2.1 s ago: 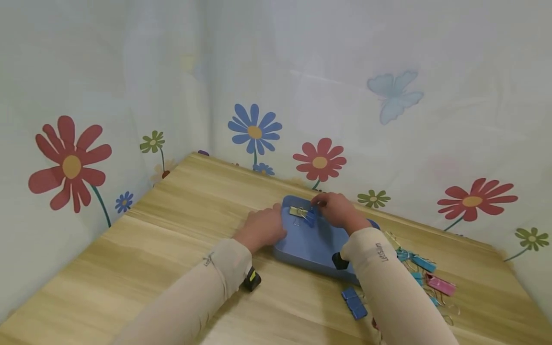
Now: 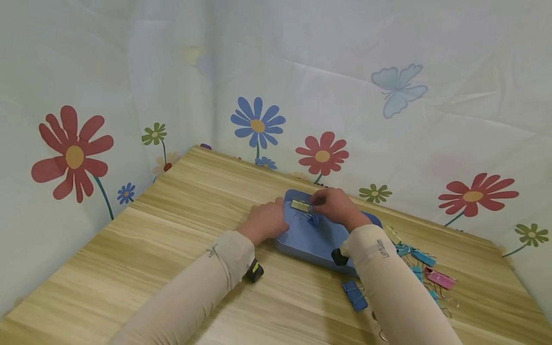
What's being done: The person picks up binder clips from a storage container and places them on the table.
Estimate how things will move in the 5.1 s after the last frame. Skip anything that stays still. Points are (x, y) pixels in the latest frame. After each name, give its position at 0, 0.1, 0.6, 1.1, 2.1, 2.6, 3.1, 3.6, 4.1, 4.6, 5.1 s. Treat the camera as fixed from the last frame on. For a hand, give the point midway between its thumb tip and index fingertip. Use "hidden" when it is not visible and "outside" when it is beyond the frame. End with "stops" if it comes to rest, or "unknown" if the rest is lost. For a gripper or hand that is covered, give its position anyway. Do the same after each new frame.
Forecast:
blue binder clip: (313, 219) (313, 220) (316, 220) (331, 225) (332, 273) (330, 286) stops
right hand: (313, 206) (314, 207) (320, 211) (339, 214) (346, 258) (341, 270) (341, 269) (340, 268) (344, 252) (333, 228) (324, 204)

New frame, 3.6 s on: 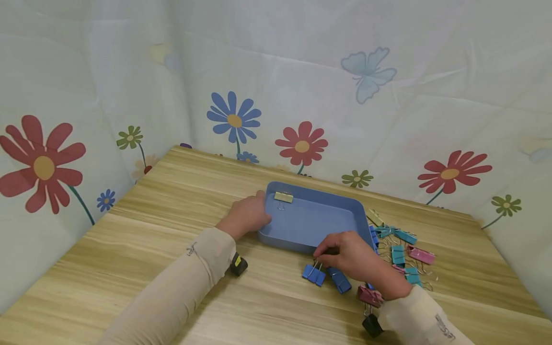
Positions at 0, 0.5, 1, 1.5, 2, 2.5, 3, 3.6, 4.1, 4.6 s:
right hand: (320, 255) (323, 239) (312, 217) (303, 194) (295, 185) (287, 185) (283, 190) (285, 193) (287, 189) (298, 192)

